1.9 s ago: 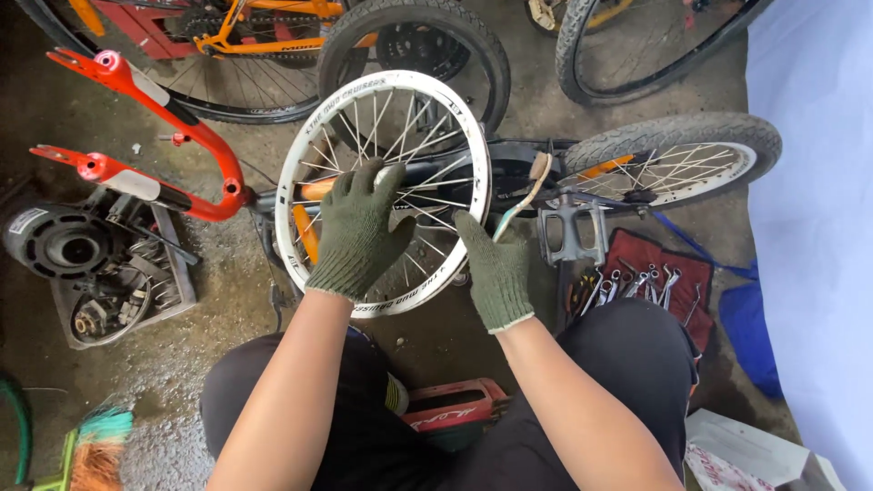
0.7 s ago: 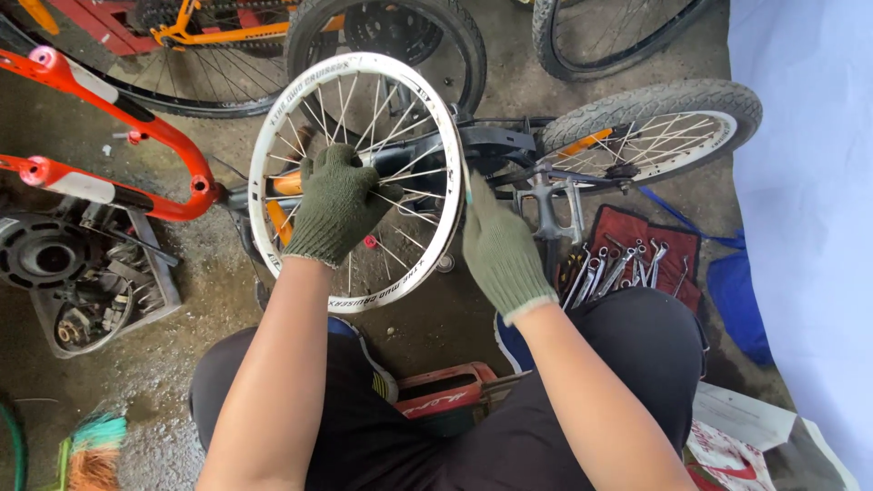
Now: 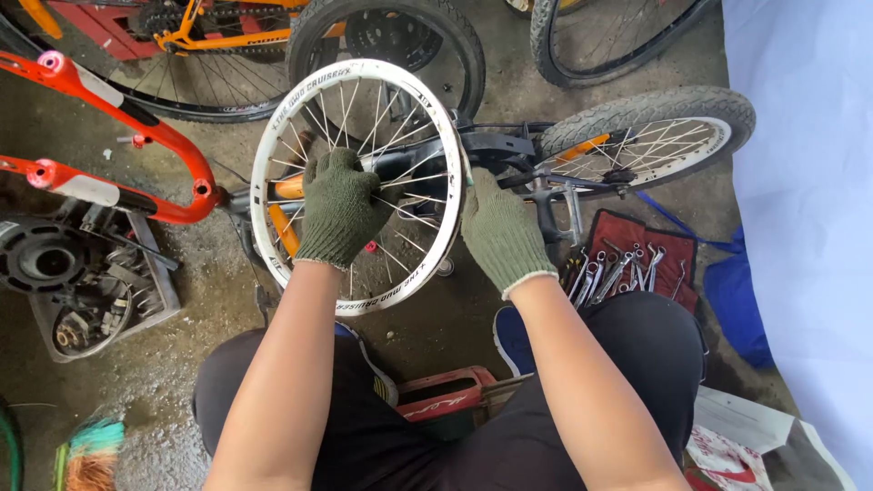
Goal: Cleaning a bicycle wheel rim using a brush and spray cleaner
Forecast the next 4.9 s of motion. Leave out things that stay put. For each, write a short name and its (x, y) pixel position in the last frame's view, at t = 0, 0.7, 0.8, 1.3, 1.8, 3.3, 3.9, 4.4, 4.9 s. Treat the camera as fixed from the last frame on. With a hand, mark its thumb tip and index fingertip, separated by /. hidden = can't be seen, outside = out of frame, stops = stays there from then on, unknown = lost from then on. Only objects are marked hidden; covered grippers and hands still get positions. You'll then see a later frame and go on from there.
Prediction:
old white and teal toothbrush: (468, 175) (470, 200) (472, 236) (469, 194) (466, 176) (469, 189) (470, 186) (469, 190) (477, 237)
right hand: (466, 204)/(474, 174) (467, 234)/(472, 210) (473, 271)/(478, 243) (465, 236)/(466, 209) (469, 218)/(468, 191) (465, 206)/(481, 176) (453, 223)/(472, 200) (464, 225)/(462, 227) (481, 278)/(482, 272)

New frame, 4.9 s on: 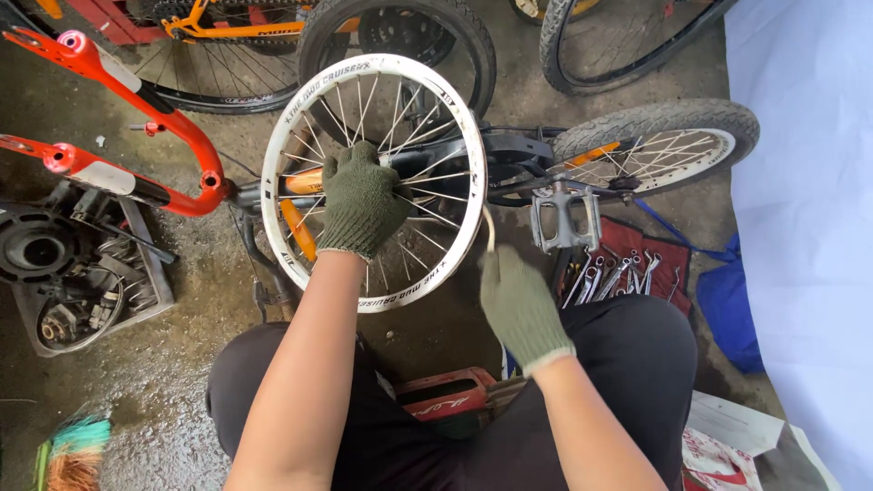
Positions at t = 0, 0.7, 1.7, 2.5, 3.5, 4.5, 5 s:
old white and teal toothbrush: (491, 237) (486, 236) (489, 166) (490, 184) (490, 245) (496, 200) (490, 203)
right hand: (494, 278)/(495, 272) (491, 280)/(491, 276) (483, 194)/(486, 204) (485, 264)/(495, 261) (487, 267)/(505, 254) (489, 220)/(497, 218) (497, 226)/(489, 198)

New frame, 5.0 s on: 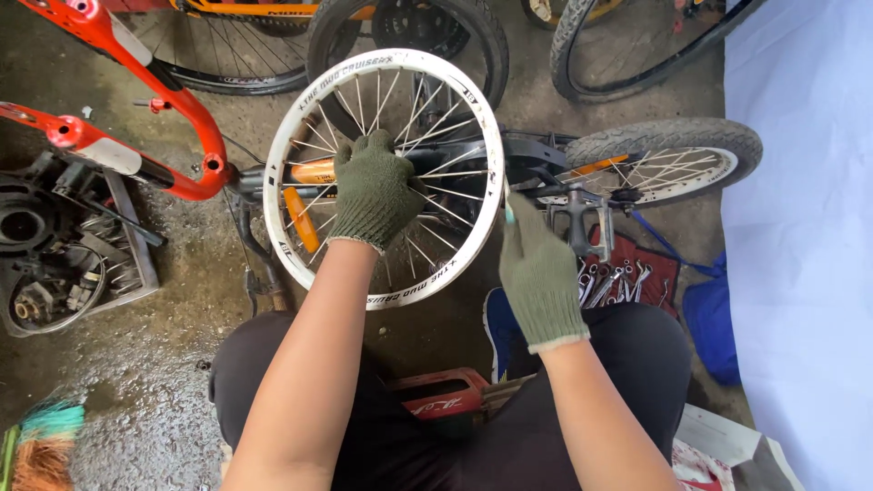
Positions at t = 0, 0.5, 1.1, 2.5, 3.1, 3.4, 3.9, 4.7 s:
old white and teal toothbrush: (507, 206) (507, 167) (505, 226) (505, 228) (501, 237) (507, 194) (501, 240) (501, 242)
right hand: (513, 229)/(507, 200) (508, 210)/(504, 174) (491, 255)/(496, 249) (506, 267)/(500, 243) (490, 273)/(502, 250) (506, 220)/(504, 197) (498, 273)/(496, 258) (496, 279)/(500, 254)

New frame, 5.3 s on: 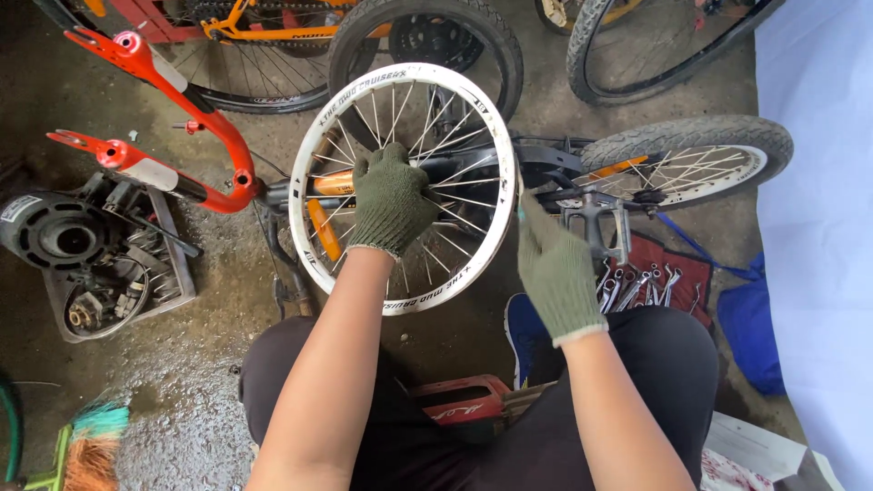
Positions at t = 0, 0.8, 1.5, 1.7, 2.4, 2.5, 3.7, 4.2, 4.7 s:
white spoked bicycle wheel rim: (402, 187) (404, 186) (401, 190) (402, 191) (418, 197) (424, 206) (400, 273) stops
old white and teal toothbrush: (521, 195) (522, 208) (519, 188) (517, 251) (546, 162) (504, 157) (424, 223) (440, 230) (432, 246)
left hand: (434, 194)/(420, 182) (434, 193)/(422, 184) (435, 197)/(421, 188) (441, 197)/(420, 175) (433, 198)/(416, 201) (435, 203)/(416, 209) (315, 184)/(362, 202) (348, 176)/(365, 215) (340, 150)/(364, 181)
right hand: (520, 232)/(515, 202) (512, 242)/(517, 219) (524, 216)/(522, 193) (524, 284)/(519, 252) (526, 210)/(525, 187) (488, 210)/(495, 185) (399, 282)/(407, 287) (401, 280)/(416, 290) (395, 305)/(398, 291)

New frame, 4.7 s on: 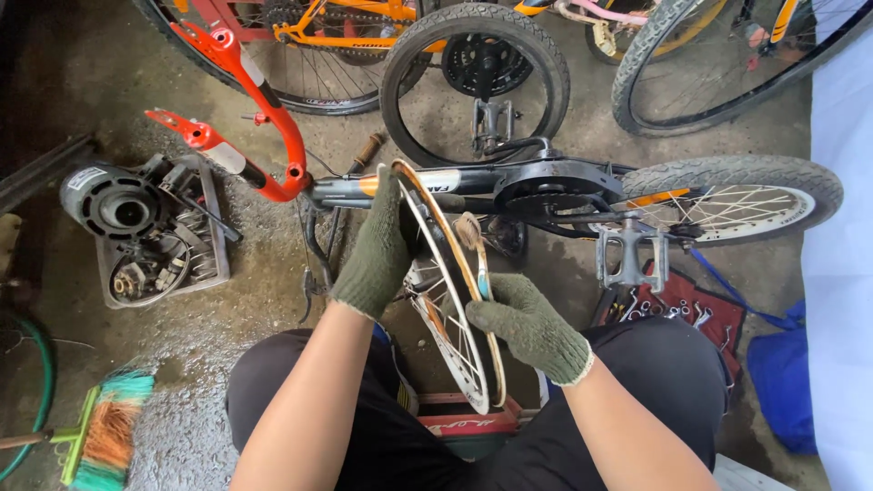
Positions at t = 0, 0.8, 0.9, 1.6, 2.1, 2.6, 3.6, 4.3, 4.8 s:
white spoked bicycle wheel rim: (443, 285) (418, 248) (420, 247) (431, 269) (438, 276) (441, 289) (443, 297) (456, 280) (447, 215)
old white and teal toothbrush: (480, 259) (525, 224) (509, 238) (494, 235) (506, 208) (478, 204) (508, 232) (536, 279) (531, 254)
left hand: (408, 160)/(420, 190) (475, 289)/(476, 221) (488, 255)/(488, 234) (443, 242)/(456, 249) (496, 272)/(479, 288) (465, 272)/(448, 297) (450, 292)/(449, 292) (523, 344)/(510, 307) (529, 291)/(520, 263)
right hand: (439, 311)/(442, 298) (539, 266)/(537, 230) (528, 271)/(523, 247) (515, 274)/(505, 238) (527, 255)/(520, 209) (502, 246)/(491, 210) (518, 279)/(510, 235) (547, 345)/(542, 275) (488, 337)/(552, 255)

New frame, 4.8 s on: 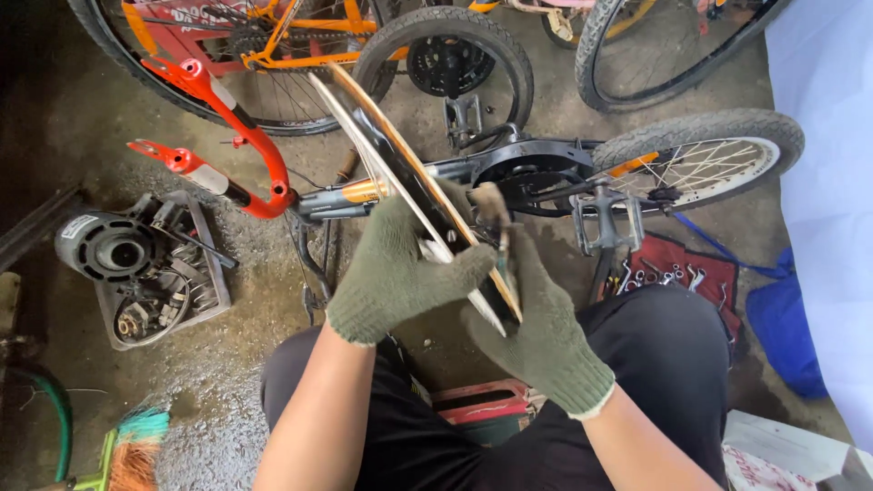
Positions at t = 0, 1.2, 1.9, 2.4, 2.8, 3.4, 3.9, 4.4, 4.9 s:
white spoked bicycle wheel rim: (415, 199) (432, 182) (455, 159) (455, 162) (438, 169) (435, 172) stops
old white and teal toothbrush: (502, 228) (530, 76) (559, 83) (602, 88) (567, 221) (496, 267) (532, 238) (500, 263) (485, 275)
left hand: (492, 251)/(482, 228) (477, 250)/(437, 178) (470, 221)/(452, 243) (450, 198)/(428, 240) (451, 204)/(438, 241) (459, 206)/(435, 261) (469, 210)/(457, 252) (470, 212)/(463, 246) (468, 218)/(455, 273)
right hand: (474, 311)/(521, 225) (506, 143)/(523, 139) (522, 137)/(539, 141) (560, 180)/(563, 128) (545, 263)/(548, 222) (522, 298)/(509, 266) (547, 275)/(540, 250) (533, 294)/(524, 260) (512, 306)/(505, 268)

